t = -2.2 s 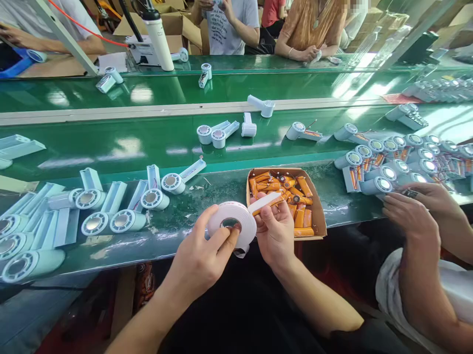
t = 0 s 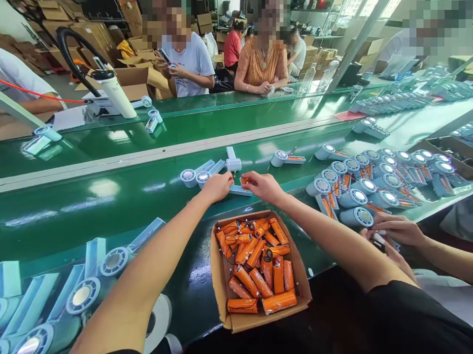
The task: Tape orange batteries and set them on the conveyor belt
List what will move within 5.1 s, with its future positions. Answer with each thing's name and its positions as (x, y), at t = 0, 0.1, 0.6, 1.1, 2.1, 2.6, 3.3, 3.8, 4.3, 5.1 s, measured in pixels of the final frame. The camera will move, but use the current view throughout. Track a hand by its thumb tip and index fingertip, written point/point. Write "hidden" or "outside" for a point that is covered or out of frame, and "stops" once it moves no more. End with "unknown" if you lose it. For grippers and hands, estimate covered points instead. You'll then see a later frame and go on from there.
white tape roll: (155, 323) (155, 323) (155, 323) (155, 323) (176, 321) (186, 321) (202, 344) (191, 346) (182, 330) (158, 314)
orange battery: (245, 182) (243, 189) hidden hidden (288, 169) stops
orange battery: hidden hidden hidden hidden hidden (226, 280) (228, 314) (211, 336) (228, 305) (319, 231)
light blue fan housing: (235, 189) (234, 189) (235, 187) (236, 184) (275, 171) stops
light blue fan housing: (195, 174) (195, 174) (195, 174) (195, 174) (195, 174) (195, 174) (195, 174) (195, 174) (195, 174) (247, 157)
light blue fan housing: (208, 175) (208, 175) (208, 175) (208, 175) (208, 175) (208, 175) (208, 175) (208, 175) (208, 175) (255, 163)
left hand: (231, 182)/(231, 182) (233, 181)/(233, 181) (236, 178)/(237, 178) (177, 286)/(180, 276) (158, 348)/(175, 337) (169, 344)/(185, 334) outside outside outside (252, 179)/(254, 162)
right hand: (243, 186)/(240, 180) (244, 192)/(238, 188) (240, 197)/(238, 190) (239, 176)/(243, 182) (233, 286)/(235, 279) (234, 266)/(237, 272) (222, 289)/(229, 290) outside/(199, 307) (216, 308)/(232, 266) (315, 232)/(325, 223)

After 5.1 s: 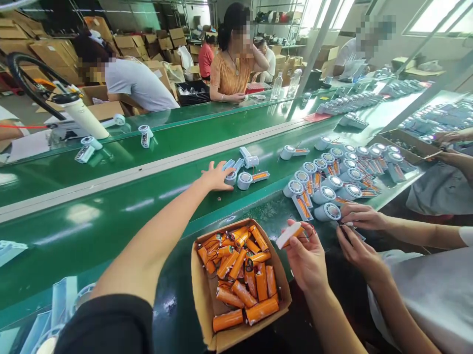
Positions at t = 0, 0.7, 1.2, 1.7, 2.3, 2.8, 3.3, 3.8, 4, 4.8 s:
white tape roll: outside (119, 345) (119, 345) (119, 345) (119, 345) (119, 345) outside outside outside outside
orange battery: (291, 235) (290, 230) (282, 218) (188, 194) (192, 200) (181, 216) (151, 258) stops
orange battery: hidden hidden hidden hidden hidden hidden hidden hidden (224, 318) (183, 341)
light blue fan housing: (249, 158) (249, 158) (254, 151) (191, 202) (196, 201) (191, 199) (178, 212) stops
light blue fan housing: (225, 168) (165, 245) stops
light blue fan housing: (234, 173) (180, 251) stops
left hand: (232, 190)/(233, 172) (217, 194)/(214, 192) (239, 170)/(241, 161) (180, 206)/(182, 206) (193, 191)/(191, 191) (192, 189)/(193, 186) outside outside outside outside
right hand: (289, 237)/(298, 226) (290, 240)/(296, 228) (296, 231)/(305, 221) (190, 194)/(192, 189) (196, 200)/(195, 197) (194, 203)/(192, 201) (201, 336)/(201, 325) outside/(210, 343) (221, 328)/(228, 313) outside/(200, 335)

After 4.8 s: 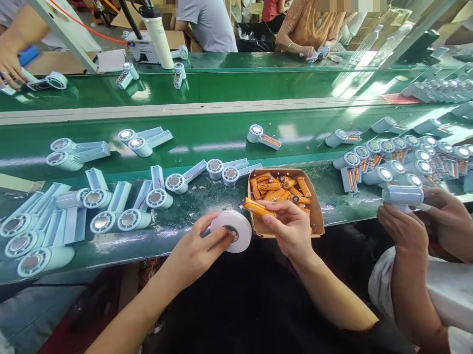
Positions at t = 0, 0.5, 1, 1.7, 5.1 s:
white tape roll: (231, 232) (227, 233) (238, 230) (201, 217) (208, 221)
orange battery: (257, 208) (249, 222) (265, 204) (308, 179) (288, 149)
left hand: (216, 240)/(229, 238) (216, 236)/(224, 238) (234, 235)/(240, 230) (214, 186)/(221, 171) (229, 241)/(235, 229)
right hand: (263, 216)/(267, 211) (250, 237)/(248, 218) (251, 211)/(258, 199) (300, 185)/(312, 170) (263, 232)/(267, 203)

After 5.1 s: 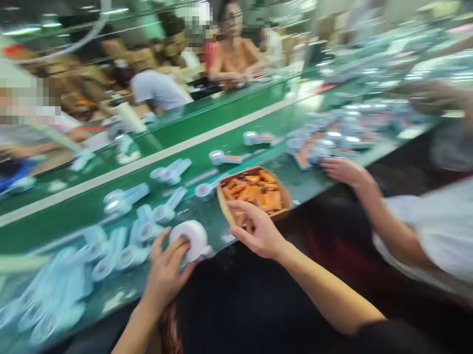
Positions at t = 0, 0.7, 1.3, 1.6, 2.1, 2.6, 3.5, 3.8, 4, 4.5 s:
white tape roll: (188, 240) (192, 239) (206, 236) (212, 241) (204, 243) (199, 234) (183, 240) stops
orange battery: hidden hidden (202, 200) (195, 208) (200, 224) (199, 211) (238, 146) (217, 146) (210, 155) (213, 161)
light blue fan housing: (176, 173) (176, 173) (176, 173) (176, 173) (176, 173) (176, 173) (200, 163) (203, 162) (203, 164) (208, 164)
left hand: (205, 249)/(204, 235) (183, 251)/(191, 239) (192, 246)/(205, 236) (195, 251)/(207, 243) (188, 250)/(201, 249) (195, 243)/(201, 234) (197, 173)/(202, 173) (202, 170)/(205, 172) (202, 167)/(206, 168) (206, 160)/(209, 160)
right hand: (221, 226)/(219, 203) (234, 217)/(235, 218) (224, 207)/(232, 201) (221, 210)/(235, 210) (220, 241)/(213, 226) (206, 223)/(219, 213) (250, 162)/(255, 148) (218, 154)/(216, 143) (214, 162)/(208, 154) (218, 167)/(214, 164)

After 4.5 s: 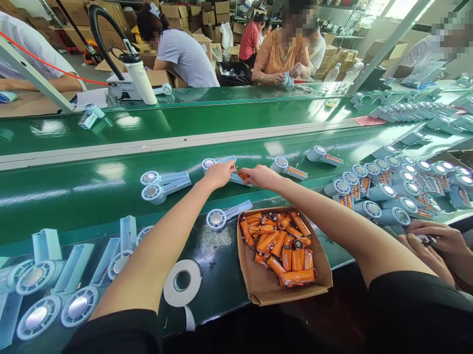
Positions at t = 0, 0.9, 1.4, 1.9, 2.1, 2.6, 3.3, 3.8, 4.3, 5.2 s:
white tape roll: (183, 282) (182, 287) (178, 297) (208, 284) (194, 284) (179, 297) (194, 291) (184, 284) (184, 284) hidden
orange battery: (243, 176) (263, 201) stops
orange battery: hidden hidden hidden (212, 317) (212, 317) (175, 333) outside (276, 212) (285, 149) hidden
light blue fan housing: (236, 178) (300, 172) stops
light blue fan housing: (214, 163) (214, 163) (214, 163) (214, 163) (214, 163) (214, 163) (214, 163) (214, 163) (246, 158) (246, 149)
left hand: (233, 169)/(234, 169) (174, 314)/(183, 301) (163, 324)/(182, 314) (193, 311)/(212, 304) (181, 309)/(196, 303) (155, 331)/(177, 320) (180, 335)/(196, 322) (203, 206)/(204, 198) (245, 165)/(248, 162) (243, 149)/(244, 151)
right hand: (244, 182)/(239, 175) (250, 326)/(240, 282) (261, 273)/(268, 267) (252, 264)/(250, 255) (236, 250)/(228, 244) (198, 276)/(193, 261) (212, 290)/(223, 261) (275, 205)/(279, 180) (282, 154)/(284, 140) (244, 162)/(244, 159)

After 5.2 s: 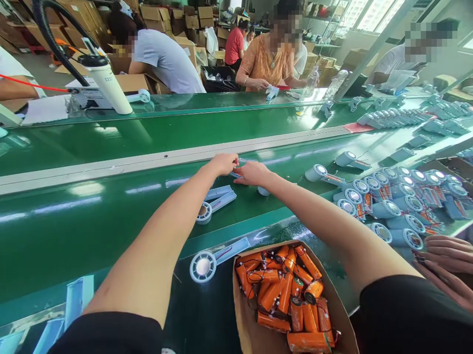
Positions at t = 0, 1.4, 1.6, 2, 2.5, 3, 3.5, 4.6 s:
orange battery: hidden (264, 311) (266, 328) outside outside outside (327, 237) (274, 193)
light blue fan housing: (237, 169) outside stops
light blue fan housing: (211, 207) (211, 207) (211, 207) (211, 207) (211, 207) (211, 207) (252, 189) (248, 199)
left hand: (234, 166)/(235, 166) outside outside outside outside outside (263, 206)/(259, 197) (244, 206)/(247, 210)
right hand: (235, 181)/(236, 176) (268, 317)/(269, 313) (266, 331)/(258, 327) outside outside outside (335, 244)/(330, 220) (273, 200)/(269, 187)

